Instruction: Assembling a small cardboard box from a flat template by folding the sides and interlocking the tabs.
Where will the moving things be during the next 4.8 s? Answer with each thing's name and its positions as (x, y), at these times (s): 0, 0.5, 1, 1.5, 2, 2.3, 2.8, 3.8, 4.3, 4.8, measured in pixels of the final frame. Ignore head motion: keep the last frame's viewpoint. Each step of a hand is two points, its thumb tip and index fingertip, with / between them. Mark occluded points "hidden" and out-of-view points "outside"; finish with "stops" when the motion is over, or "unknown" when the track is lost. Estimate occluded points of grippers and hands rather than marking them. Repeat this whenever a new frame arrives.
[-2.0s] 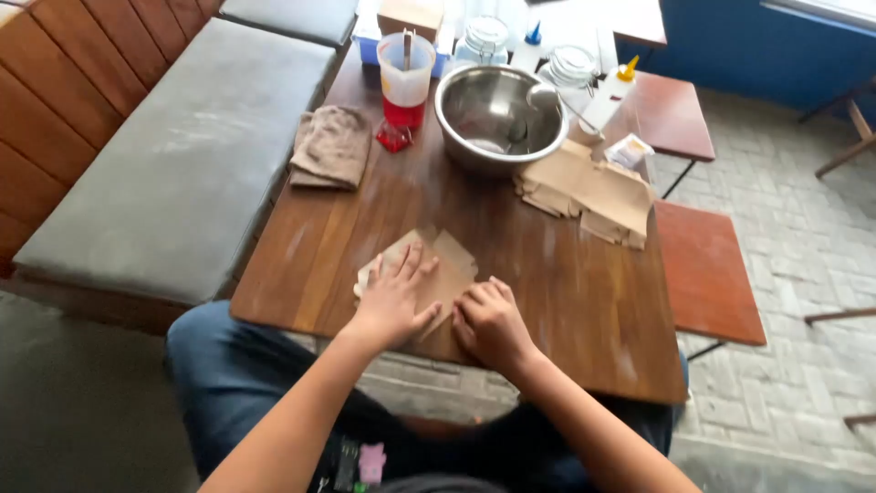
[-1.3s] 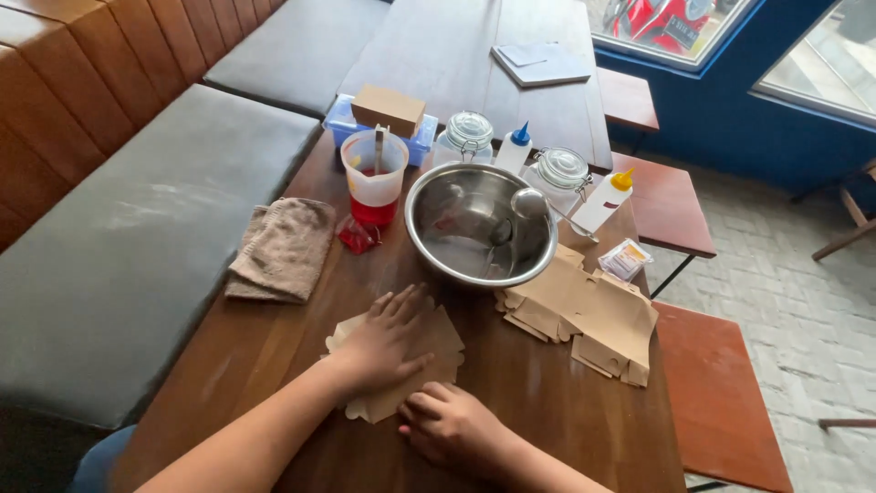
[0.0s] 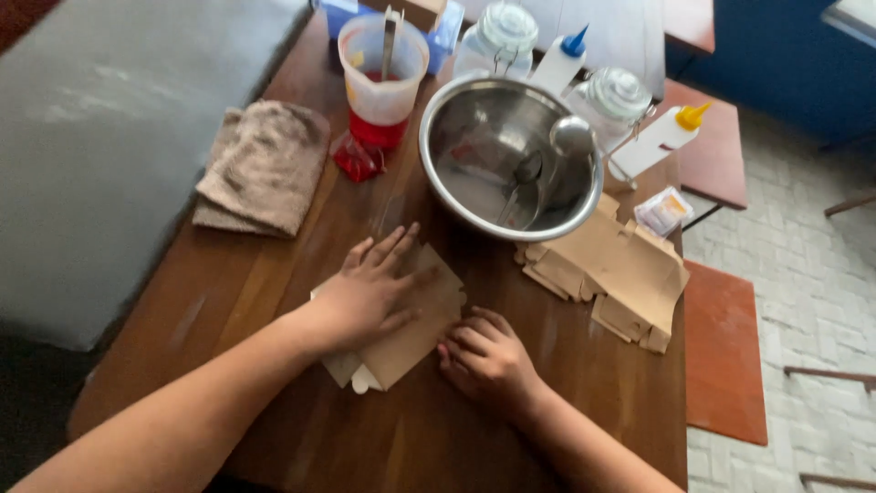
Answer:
left hand: (416, 314)/(438, 266) (423, 312)/(437, 266) (421, 310)/(442, 273) (424, 311)/(442, 272) (424, 310)/(442, 271) (422, 310)/(443, 270) (423, 309)/(443, 269) outside (489, 431)/(477, 430) (448, 302)/(436, 289)
right hand: (441, 345)/(446, 352) (413, 390)/(410, 379) (438, 366)/(436, 364) (415, 381)/(420, 382) (448, 376)/(439, 368) (408, 389)/(411, 389) (437, 391)/(435, 382) (439, 362)/(440, 365) (445, 359)/(443, 351) (418, 402)/(418, 392)

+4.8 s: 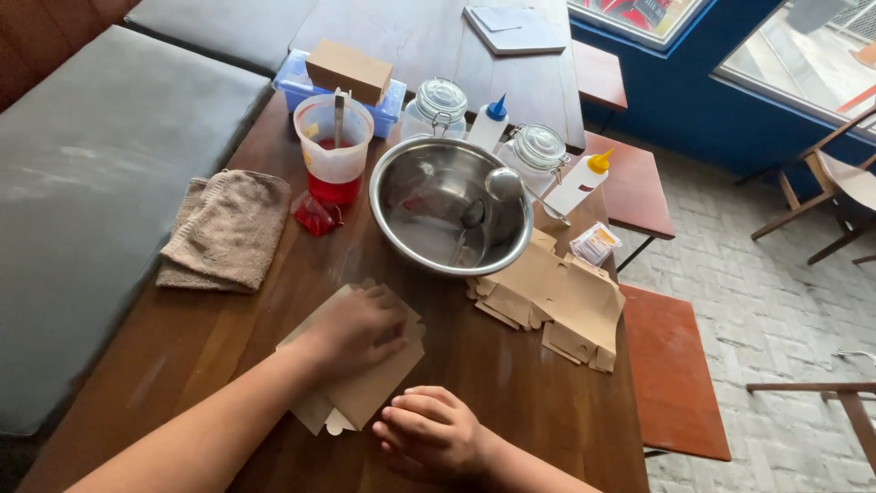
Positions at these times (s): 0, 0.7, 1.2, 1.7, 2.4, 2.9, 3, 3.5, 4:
right hand: (379, 438)/(378, 428) (400, 387)/(401, 391) (378, 414)/(380, 417) (408, 376)/(413, 386) (375, 423)/(381, 420) (405, 383)/(411, 390) (405, 390)/(408, 391) (384, 410)/(389, 416) (397, 400)/(393, 395)

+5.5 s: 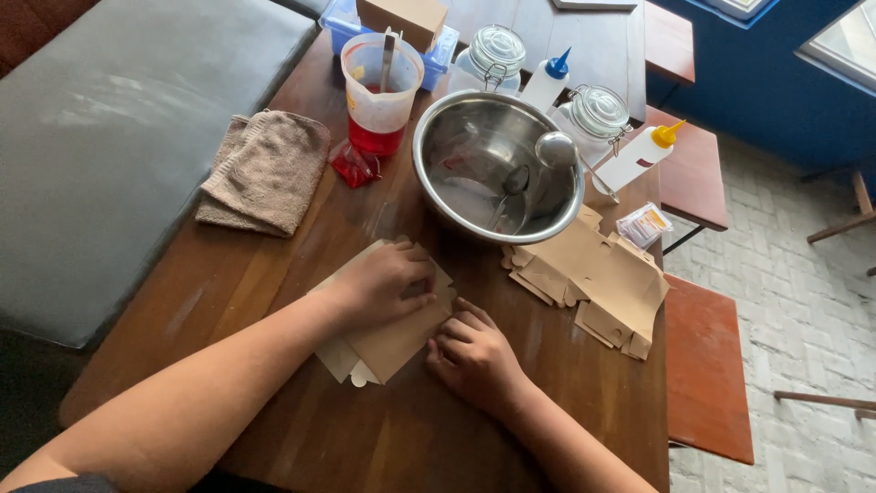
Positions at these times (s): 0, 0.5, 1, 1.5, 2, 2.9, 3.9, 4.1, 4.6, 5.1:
right hand: (433, 337)/(442, 353) (398, 377)/(403, 377) (423, 349)/(428, 360) (422, 353)/(424, 354) (415, 359)/(420, 366) (390, 396)/(390, 390) (392, 388)/(397, 390) (389, 389)/(393, 388) (410, 366)/(415, 375) (436, 331)/(443, 343)

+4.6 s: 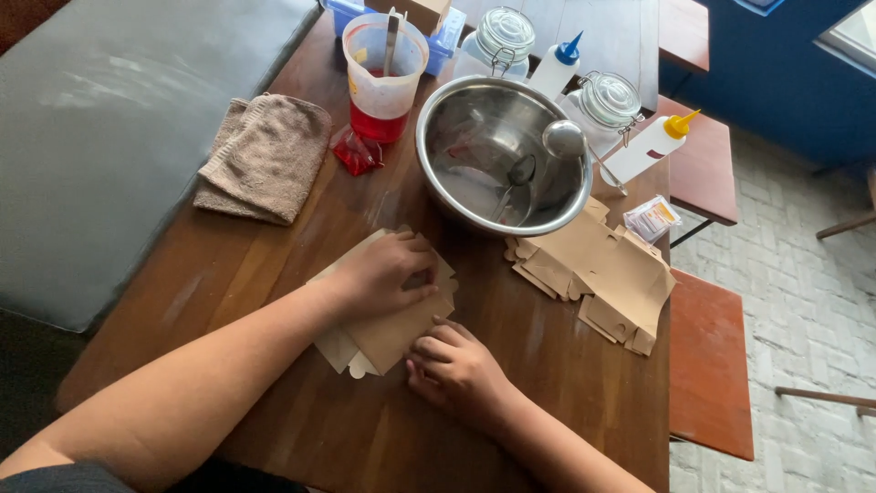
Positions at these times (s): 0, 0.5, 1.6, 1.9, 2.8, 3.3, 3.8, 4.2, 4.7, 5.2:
right hand: (410, 359)/(415, 367) (437, 324)/(444, 336) (441, 319)/(444, 326) (426, 356)/(418, 353) (423, 343)/(429, 353) (405, 367)/(404, 370) (413, 356)/(415, 364) (433, 331)/(437, 341) (409, 363)/(410, 367) (423, 344)/(427, 354)

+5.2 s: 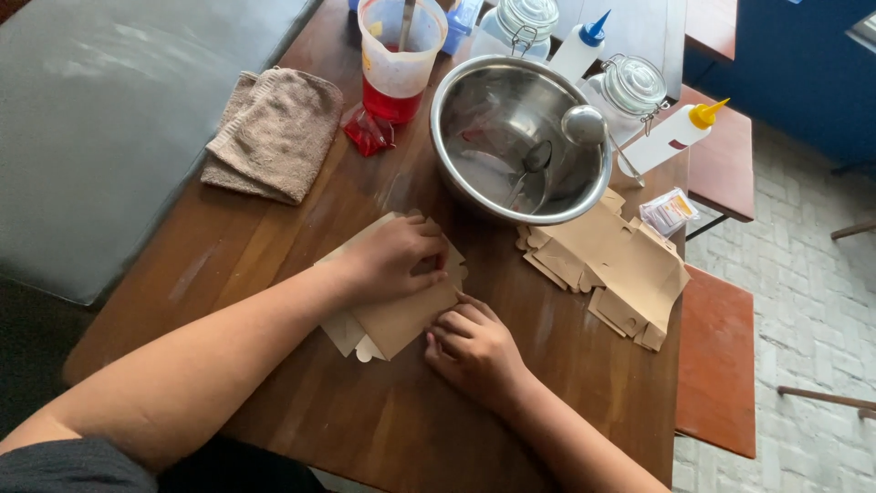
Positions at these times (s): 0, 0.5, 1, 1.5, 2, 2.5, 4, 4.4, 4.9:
right hand: (431, 331)/(434, 342) (417, 352)/(416, 353) (434, 328)/(437, 332) (414, 355)/(416, 355) (439, 319)/(445, 334) (417, 347)/(422, 354) (421, 342)/(425, 347) (429, 336)/(433, 340) (434, 337)/(432, 336)

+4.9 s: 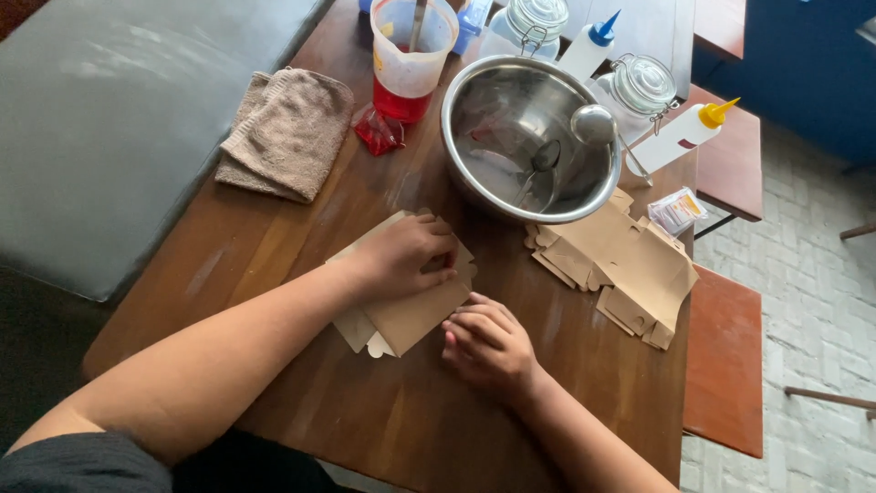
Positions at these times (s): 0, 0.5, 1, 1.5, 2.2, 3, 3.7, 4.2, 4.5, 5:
right hand: (445, 333)/(442, 333) (433, 337)/(437, 342) (456, 312)/(460, 320) (419, 357)/(414, 353) (401, 376)/(393, 366) (439, 329)/(443, 332) (432, 341)/(434, 343) (452, 319)/(453, 325) (459, 312)/(461, 318) (435, 336)/(440, 342)

